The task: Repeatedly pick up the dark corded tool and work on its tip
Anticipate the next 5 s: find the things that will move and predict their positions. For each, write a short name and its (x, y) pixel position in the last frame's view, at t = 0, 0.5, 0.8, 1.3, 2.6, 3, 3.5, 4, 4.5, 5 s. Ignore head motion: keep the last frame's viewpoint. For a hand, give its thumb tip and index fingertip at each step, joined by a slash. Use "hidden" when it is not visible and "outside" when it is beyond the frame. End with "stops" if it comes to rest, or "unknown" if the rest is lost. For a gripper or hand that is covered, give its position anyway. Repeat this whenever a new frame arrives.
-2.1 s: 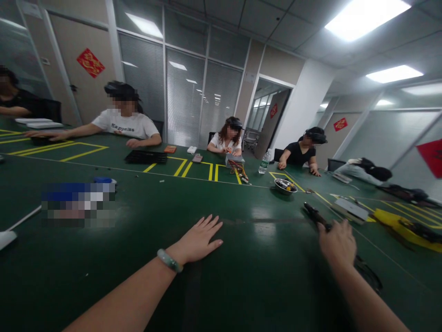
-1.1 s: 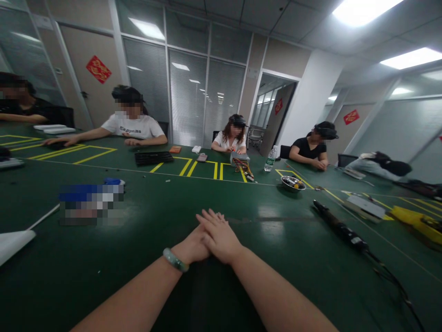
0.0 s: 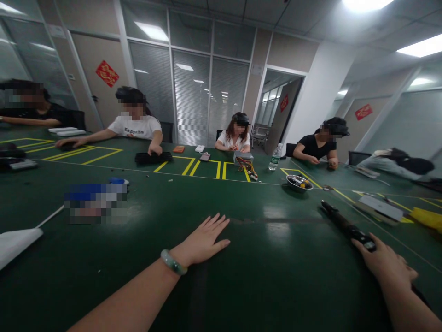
dark corded tool: (347, 227) (341, 228) (295, 224) (197, 219) (194, 223) (194, 222) (192, 222) (192, 223) (191, 223) (188, 221)
left hand: (226, 243)/(230, 221) (229, 244)/(231, 218) (229, 244)/(229, 215) (221, 231)/(225, 206) (220, 234)/(223, 231) (224, 236)/(226, 232) (222, 234)/(225, 232) (223, 235)/(224, 233) (222, 235)/(224, 233) (223, 237)/(228, 224)
right hand: (355, 239)/(372, 236) (355, 242)/(363, 239) (315, 238)/(314, 227) (220, 228)/(223, 204) (236, 235)/(236, 236) (234, 236)/(235, 237) (234, 236)/(234, 237) (232, 234)/(233, 235) (230, 232)/(230, 234) (229, 227)/(227, 226)

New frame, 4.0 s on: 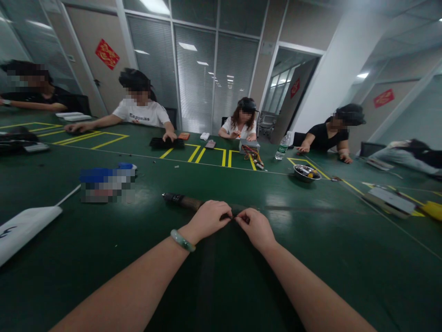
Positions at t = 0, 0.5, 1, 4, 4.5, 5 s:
dark corded tool: (200, 207) (200, 206) (197, 205) (379, 230) (380, 230) (343, 227)
left hand: (230, 219)/(232, 218) (229, 219)/(231, 217) (231, 221)/(235, 209) unknown
right hand: (239, 219)/(240, 220) (237, 217)/(237, 218) (236, 212)/(234, 211) (383, 242)/(419, 248) (385, 244)/(405, 247) (367, 248)/(368, 237)

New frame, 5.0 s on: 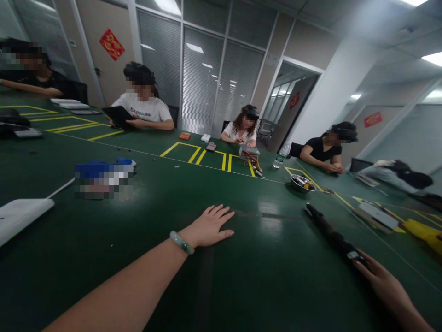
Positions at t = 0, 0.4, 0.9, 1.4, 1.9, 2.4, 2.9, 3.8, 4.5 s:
dark corded tool: (334, 239) (240, 217) (197, 209) stops
left hand: (231, 233)/(235, 213) (237, 237)/(241, 205) (228, 223)/(232, 210) (228, 224)/(231, 220) stops
right hand: (356, 260)/(357, 250) (263, 233)/(258, 217) (241, 228)/(243, 215) (262, 217)/(260, 219) (241, 228)/(240, 228) (240, 228)/(238, 229) (240, 227)/(239, 227) (238, 226)/(236, 225) (238, 224)/(235, 223)

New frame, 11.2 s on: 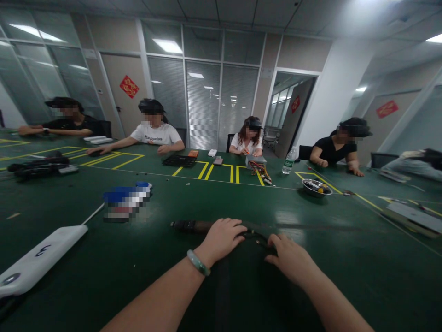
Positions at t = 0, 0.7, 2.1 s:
right hand: (269, 256)/(269, 246) (271, 233)/(270, 234) (255, 236)/(253, 236)

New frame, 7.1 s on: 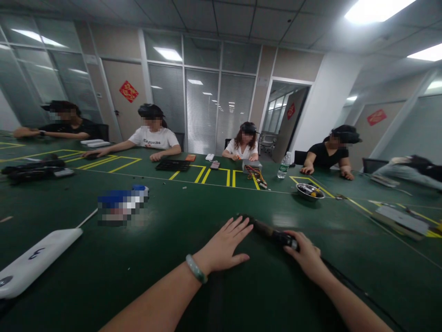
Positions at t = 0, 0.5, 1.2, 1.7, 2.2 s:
dark corded tool: (268, 232) (205, 231) stops
left hand: (250, 260)/(254, 226) (236, 244)/(246, 222) (238, 243)/(242, 240) (241, 245)/(240, 240) (240, 245)/(240, 243)
right hand: (288, 246)/(285, 233) (244, 243)/(243, 231) (272, 235)/(271, 237) (257, 243)/(254, 243) (256, 245)/(253, 244)

